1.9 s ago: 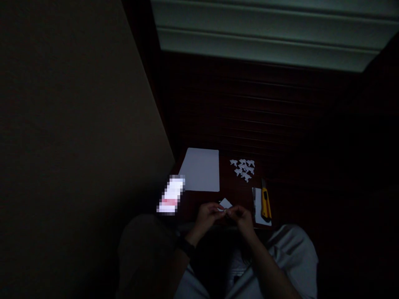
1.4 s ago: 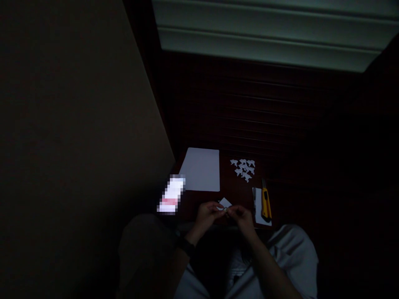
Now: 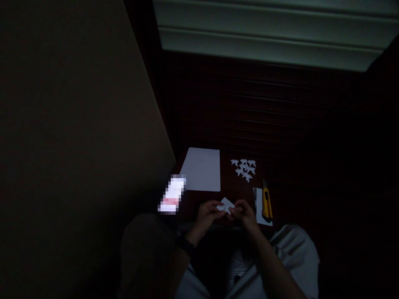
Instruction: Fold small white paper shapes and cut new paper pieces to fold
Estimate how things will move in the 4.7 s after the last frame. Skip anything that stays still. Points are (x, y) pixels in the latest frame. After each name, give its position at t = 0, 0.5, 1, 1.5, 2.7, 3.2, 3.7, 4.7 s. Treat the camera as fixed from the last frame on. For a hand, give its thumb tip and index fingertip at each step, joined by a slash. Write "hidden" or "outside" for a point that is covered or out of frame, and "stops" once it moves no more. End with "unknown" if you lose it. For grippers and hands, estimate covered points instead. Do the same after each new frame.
left hand: (225, 213)/(223, 206) (225, 213)/(224, 206) (226, 213)/(224, 205) (226, 211)/(220, 202) (225, 208)/(223, 207) (224, 208)/(223, 209) (221, 206)/(222, 208) (226, 215)/(221, 217)
right hand: (232, 210)/(237, 206) (231, 212)/(237, 206) (231, 212)/(238, 208) (231, 212)/(240, 208) (227, 212)/(229, 199) (227, 210)/(230, 199) (227, 208)/(226, 207) (228, 213)/(229, 202)

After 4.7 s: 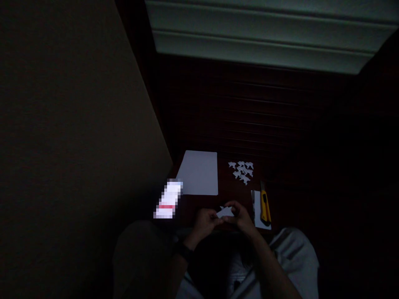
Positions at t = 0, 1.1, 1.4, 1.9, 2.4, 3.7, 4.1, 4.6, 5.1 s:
left hand: (224, 220)/(219, 222) (223, 222)/(220, 223) (223, 223)/(220, 223) (223, 216)/(222, 217) (224, 217)/(222, 217) (221, 212)/(217, 203) (220, 215)/(219, 205) stops
right hand: (226, 218)/(227, 207) (227, 226)/(225, 208) (229, 225)/(226, 208) (224, 219)/(226, 206) (224, 220)/(225, 208) (225, 220)/(229, 199) (229, 224)/(225, 210) (225, 223)/(222, 216) (225, 225)/(224, 218)

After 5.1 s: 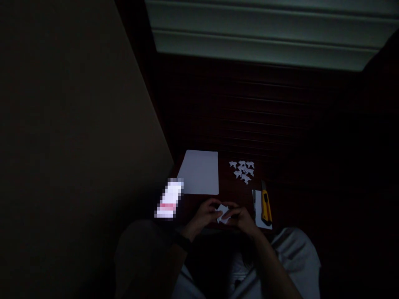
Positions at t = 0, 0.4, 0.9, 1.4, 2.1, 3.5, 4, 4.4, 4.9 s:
left hand: (223, 213)/(221, 205) (222, 213)/(222, 205) (222, 212)/(221, 203) (222, 213)/(223, 208) (227, 221)/(226, 212) (222, 214)/(225, 208) (226, 217)/(226, 205) (223, 210)/(225, 205) (225, 213)/(223, 201)
right hand: (226, 224)/(225, 218) (230, 222)/(227, 213) (228, 222)/(225, 215) (229, 222)/(226, 217) (227, 223)/(225, 219) (226, 216)/(226, 216) (227, 214)/(227, 213) (230, 211)/(228, 211) (229, 209)/(229, 212)

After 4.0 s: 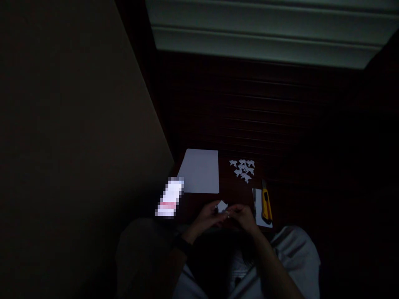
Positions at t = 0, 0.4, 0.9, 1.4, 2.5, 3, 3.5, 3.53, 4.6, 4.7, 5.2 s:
small folded white paper: (222, 207) (223, 206) (223, 205) (222, 205) (223, 206) (224, 204) (225, 203) (225, 203) (231, 201) stops
left hand: (226, 216)/(226, 203) (223, 209)/(225, 204) (225, 211)/(223, 200) (223, 206)/(222, 201) (223, 205)/(222, 200) (223, 206)/(213, 196) (225, 201)/(223, 201) (226, 201)/(224, 201) (229, 209)/(225, 199) (227, 209)/(225, 201) (225, 201)/(228, 204)
right hand: (227, 212)/(227, 212) (230, 209)/(229, 209) (230, 208)/(230, 210) (229, 208)/(229, 210) (229, 209)/(230, 211) (230, 207)/(231, 209) (231, 207)/(232, 209) (231, 207)/(232, 208) (232, 207)/(228, 206) (233, 205)/(230, 204) (231, 208)/(229, 208)

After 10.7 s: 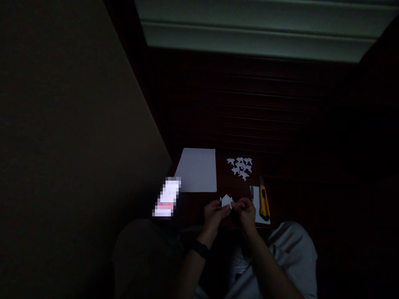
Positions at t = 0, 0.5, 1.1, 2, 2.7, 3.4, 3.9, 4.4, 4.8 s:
left hand: (231, 206)/(225, 203) (226, 203)/(221, 199) (226, 204)/(221, 197) (221, 201)/(225, 201) (225, 204)/(228, 210) (223, 203)/(223, 211) (221, 205)/(221, 213) stops
right hand: (235, 203)/(239, 203) (234, 202)/(239, 203) (234, 202)/(239, 203) (235, 204)/(241, 203) (230, 206)/(235, 199) (232, 205)/(236, 197) (230, 209)/(233, 200) (229, 211)/(233, 201) (227, 212)/(232, 201)

